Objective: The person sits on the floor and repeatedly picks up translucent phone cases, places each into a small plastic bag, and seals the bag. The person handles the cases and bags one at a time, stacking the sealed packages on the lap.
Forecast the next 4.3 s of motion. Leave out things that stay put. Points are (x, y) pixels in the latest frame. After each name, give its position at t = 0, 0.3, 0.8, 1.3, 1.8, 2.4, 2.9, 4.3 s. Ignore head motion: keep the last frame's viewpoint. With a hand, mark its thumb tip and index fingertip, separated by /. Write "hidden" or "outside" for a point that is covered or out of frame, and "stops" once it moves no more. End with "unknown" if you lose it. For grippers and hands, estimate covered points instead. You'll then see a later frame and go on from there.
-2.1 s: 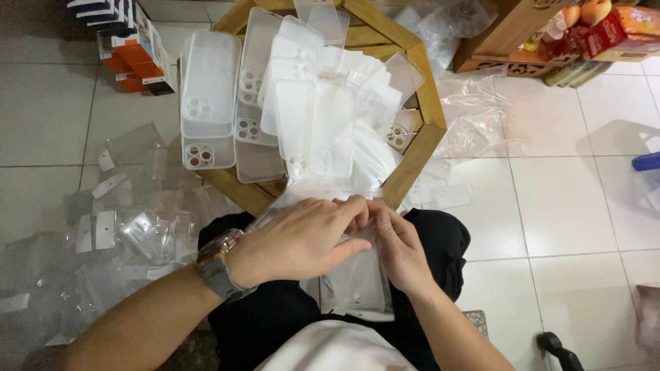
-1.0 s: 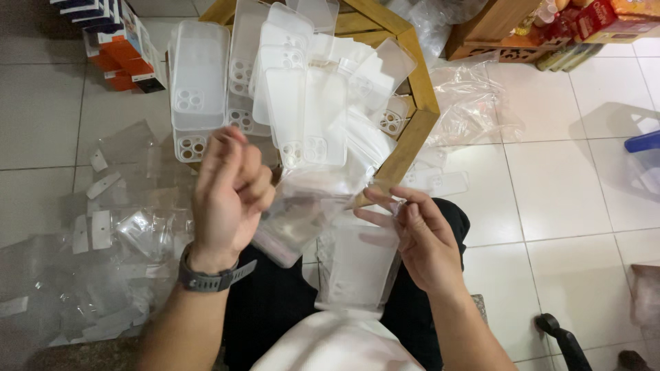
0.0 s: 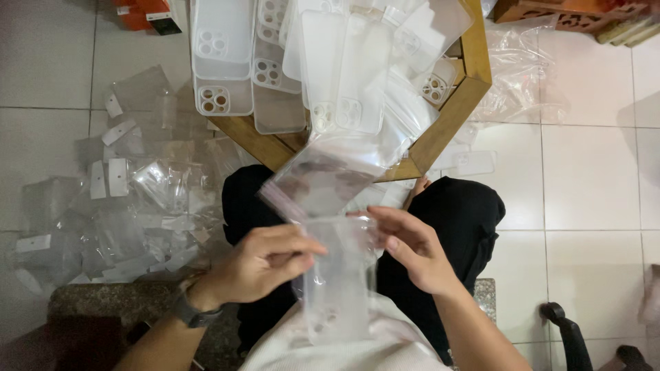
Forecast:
translucent phone case: (336, 283) (182, 208) hidden hidden hidden hidden hidden hidden
clear plastic bag: (336, 281) (180, 219) hidden hidden hidden hidden hidden hidden
translucent phone case: (324, 70) (324, 70) (324, 70) (332, 81) (400, 49) (396, 137) (371, 149) (380, 221)
clear plastic bag: hidden (331, 172) (343, 160) (522, 188) (416, 216) (389, 225) (378, 221) (375, 212)
left hand: (307, 264)/(321, 255) (147, 195)/(92, 163) (289, 133)/(277, 122) (336, 62)/(323, 55) outside (364, 50)/(342, 47) (353, 82)/(341, 76) (366, 149)/(372, 145)
right hand: (388, 241)/(373, 215) (325, 205)/(320, 177) (405, 134)/(394, 134) (593, 185)/(536, 160) (430, 195)/(423, 173) (418, 199)/(406, 173) (410, 206)/(395, 177) (402, 197)/(386, 180)

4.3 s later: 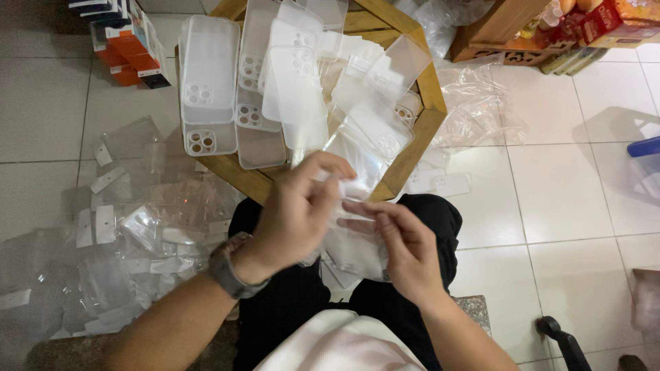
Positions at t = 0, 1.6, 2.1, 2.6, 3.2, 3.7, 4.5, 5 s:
translucent phone case: (356, 235) (158, 280) hidden hidden hidden hidden hidden hidden
clear plastic bag: (356, 233) (155, 292) hidden hidden hidden hidden hidden hidden
translucent phone case: (302, 100) (302, 100) hidden hidden (292, 101) (241, 125) (243, 172) (304, 178)
clear plastic bag: hidden (328, 190) (328, 190) (328, 190) (319, 195) (410, 94) (408, 205) (409, 211)
left hand: (340, 174)/(346, 171) (110, 241)/(103, 231) (194, 190)/(196, 187) (255, 164)/(257, 164) (269, 124)/(266, 130) (191, 108)/(204, 116) (127, 151)/(155, 164) (239, 140)/(243, 153)
right hand: (382, 218)/(365, 204) outside unknown

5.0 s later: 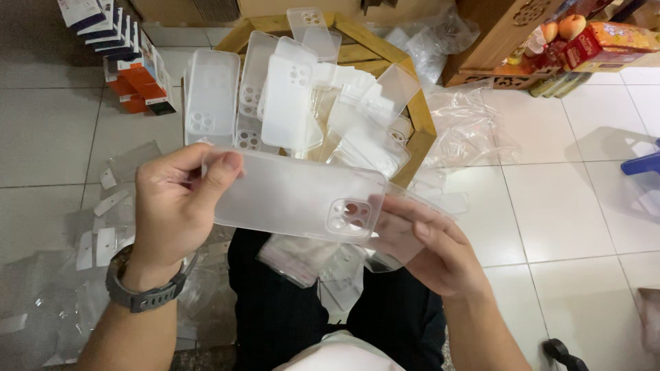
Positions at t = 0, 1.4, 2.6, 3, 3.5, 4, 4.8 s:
translucent phone case: (294, 196) (343, 265) (340, 264) (343, 294) (326, 325) (325, 322) hidden
clear plastic bag: (402, 229) (350, 254) (347, 260) (348, 280) (332, 327) (330, 329) hidden
clear plastic bag: hidden hidden hidden hidden (326, 205) (326, 205) (313, 217)
left hand: (237, 162)/(241, 175) (355, 261)/(349, 234) (340, 220)/(339, 208) (310, 251)/(327, 234) (308, 279)/(334, 269) (284, 291)/(293, 289) (220, 189)/(220, 181)
right hand: (415, 232)/(381, 204) (395, 207)/(341, 201) (362, 239)/(335, 230) (416, 210)/(365, 203) (375, 271)/(357, 264) (359, 296)/(349, 288) (338, 200)/(325, 195)

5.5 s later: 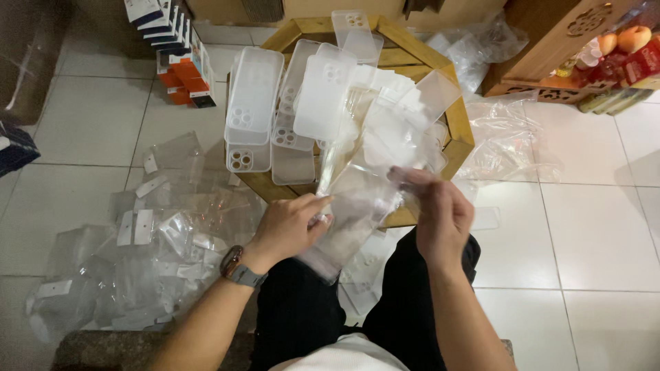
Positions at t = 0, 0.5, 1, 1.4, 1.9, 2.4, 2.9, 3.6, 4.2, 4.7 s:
translucent phone case: (324, 93) (322, 90) (300, 122) (298, 111) (346, 228) (371, 268) (363, 274) (364, 292) (335, 322) (343, 317)
clear plastic bag: (356, 206) (414, 276) (399, 257) (401, 259) (378, 276) (373, 261) (364, 268) (369, 282) (347, 337) (352, 331)
left hand: (330, 218)/(332, 201) (305, 115)/(291, 127) (265, 111)/(264, 114) (245, 95)/(250, 99) (344, 194)/(335, 192) (368, 256)/(361, 236) (374, 246)/(375, 227) (331, 239)/(350, 224) (319, 288)/(349, 281) (297, 265)/(317, 266)
right hand: (442, 188)/(413, 182) (454, 226)/(421, 211) (417, 223)/(394, 211) (406, 225)/(392, 201) (391, 249)/(377, 226) (407, 230)/(380, 214) (383, 251)/(372, 234) (436, 227)/(414, 212) (407, 284)/(385, 284) (391, 302)/(387, 291)

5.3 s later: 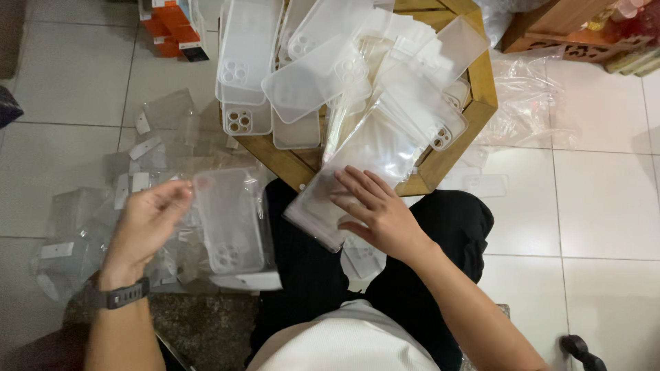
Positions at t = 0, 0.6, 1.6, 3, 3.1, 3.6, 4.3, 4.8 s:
translucent phone case: (308, 79) (308, 79) (361, 185) (370, 244) (369, 244) (377, 253) (380, 253) (385, 269)
clear plastic bag: (351, 180) (450, 170) (409, 236) (370, 241) (370, 241) (376, 248) (379, 245) (382, 258)
left hand: (189, 195)/(200, 194) (237, 75)/(230, 78) (344, 124)/(347, 122) (382, 214)/(386, 191) (377, 211)/(380, 195) (381, 212)/(380, 197) (286, 131)/(302, 150) (318, 185)/(327, 188)
right hand: (344, 224)/(337, 198) (543, 166)/(513, 150) (413, 218)/(400, 191) (392, 218)/(382, 203) (390, 221)/(380, 204) (403, 215)/(387, 202) (421, 210)/(400, 194) (446, 203)/(425, 189)

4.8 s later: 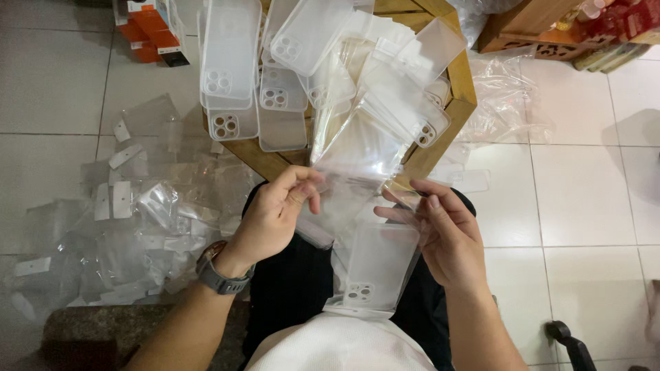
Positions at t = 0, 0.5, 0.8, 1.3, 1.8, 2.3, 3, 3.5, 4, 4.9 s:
translucent phone case: (377, 266) (366, 271) (353, 254) (354, 311) (273, 267) hidden hidden hidden hidden hidden
clear plastic bag: (373, 256) (364, 258) (351, 252) (349, 311) (270, 270) hidden hidden hidden hidden hidden
translucent phone case: (308, 30) (308, 30) (308, 30) (308, 30) (308, 30) (308, 30) (308, 30) (308, 30) (308, 30) (265, 5)
clear plastic bag: hidden hidden hidden (345, 175) (345, 175) (345, 175) (345, 175) (345, 175) (345, 175) (333, 182)
left hand: (307, 186)/(316, 189) (334, 217)/(342, 218) (336, 216)/(356, 212) (299, 275)/(325, 275) (235, 227)/(245, 227) (193, 202)/(195, 194) (239, 198)/(243, 191) (254, 191)/(258, 186) (285, 42)/(279, 43) (249, 39)/(251, 44)
right hand: (433, 199)/(412, 186) (418, 199)/(395, 186) (393, 217)/(376, 199) (388, 273)/(376, 267) (364, 256)/(357, 245) outside (374, 222)/(361, 232) (377, 201)/(371, 210) (386, 198)/(377, 213) (368, 150)/(359, 136)

